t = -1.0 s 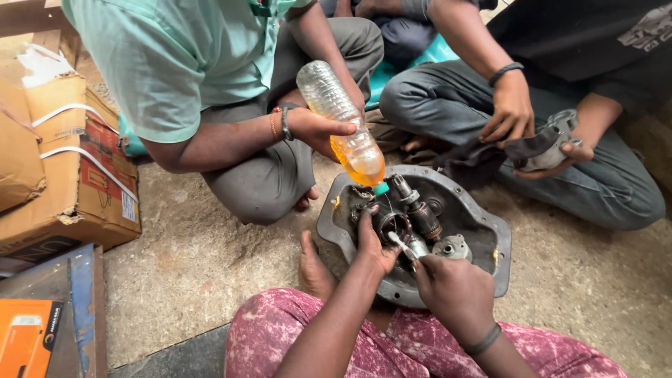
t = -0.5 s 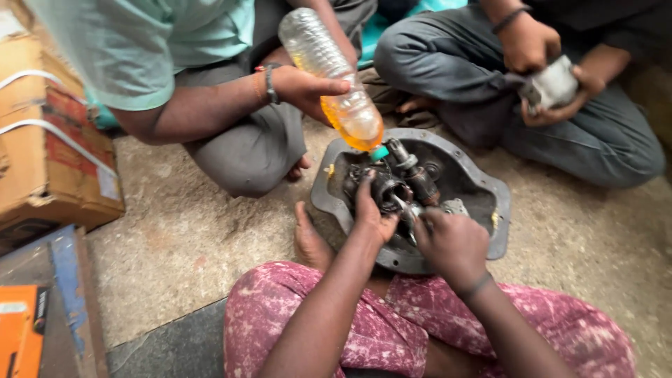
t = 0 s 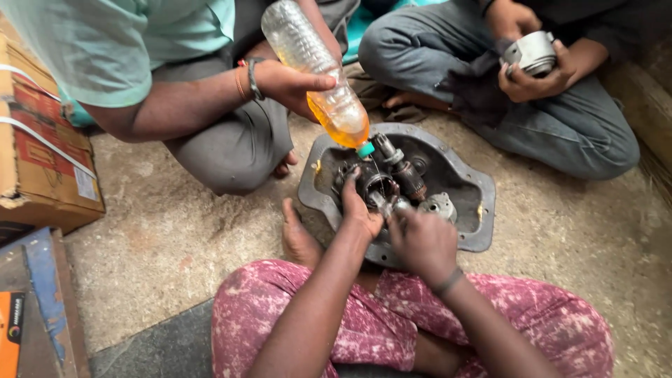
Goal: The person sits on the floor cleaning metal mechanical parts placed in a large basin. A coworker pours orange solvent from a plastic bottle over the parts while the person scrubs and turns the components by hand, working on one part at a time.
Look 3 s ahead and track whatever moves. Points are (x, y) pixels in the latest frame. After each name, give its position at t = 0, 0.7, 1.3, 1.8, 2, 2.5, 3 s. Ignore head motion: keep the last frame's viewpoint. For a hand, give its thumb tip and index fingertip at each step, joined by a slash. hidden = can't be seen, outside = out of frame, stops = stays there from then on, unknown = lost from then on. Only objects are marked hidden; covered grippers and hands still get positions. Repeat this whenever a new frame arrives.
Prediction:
right hand: (393, 218)/(401, 221) (408, 214)/(416, 215) (407, 215)/(411, 221) (416, 206)/(417, 208) (390, 218)/(395, 218) (398, 224)/(403, 226) (384, 215)/(391, 219)

